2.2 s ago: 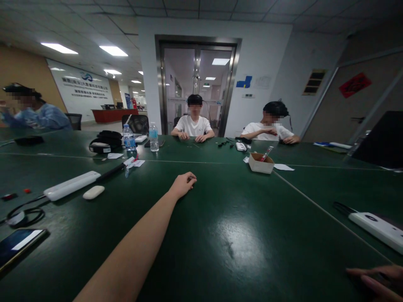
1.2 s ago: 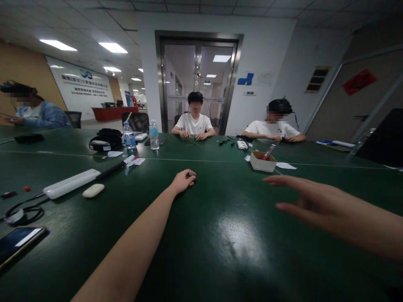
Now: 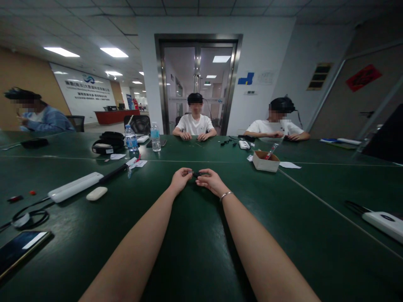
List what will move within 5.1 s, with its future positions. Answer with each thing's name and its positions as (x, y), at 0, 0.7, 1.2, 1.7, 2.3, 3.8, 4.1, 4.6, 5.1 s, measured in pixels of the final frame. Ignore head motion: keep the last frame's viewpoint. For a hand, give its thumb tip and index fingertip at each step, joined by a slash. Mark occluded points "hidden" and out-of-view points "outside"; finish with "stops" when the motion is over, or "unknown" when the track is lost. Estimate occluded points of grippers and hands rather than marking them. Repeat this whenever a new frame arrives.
left hand: (193, 175)/(192, 171) (195, 176)/(194, 174) (195, 175)/(194, 177) (194, 175)/(193, 178) (193, 171)/(190, 183) (193, 174)/(194, 173) stops

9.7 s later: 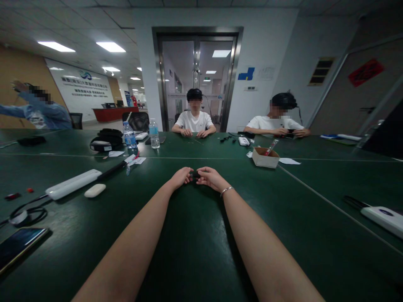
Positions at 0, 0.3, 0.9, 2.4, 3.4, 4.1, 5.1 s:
left hand: (190, 170)/(194, 171) (191, 174)/(195, 170) (191, 179)/(196, 171) (191, 173)/(191, 167) stops
right hand: (198, 173)/(199, 170) (198, 173)/(199, 171) (197, 173)/(199, 171) (197, 168)/(197, 168) (198, 175)/(199, 163) (200, 175)/(202, 160) (198, 173)/(197, 167)

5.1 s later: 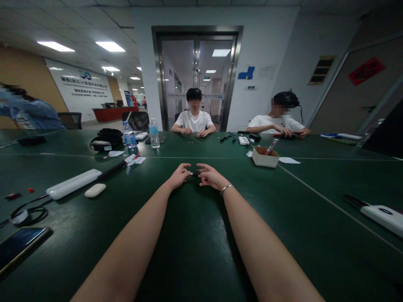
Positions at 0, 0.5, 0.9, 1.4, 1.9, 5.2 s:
right hand: (198, 172)/(197, 166) (198, 172)/(196, 170) (197, 170)/(196, 172) (198, 172)/(196, 172) (199, 173)/(196, 172) (196, 181)/(195, 177)

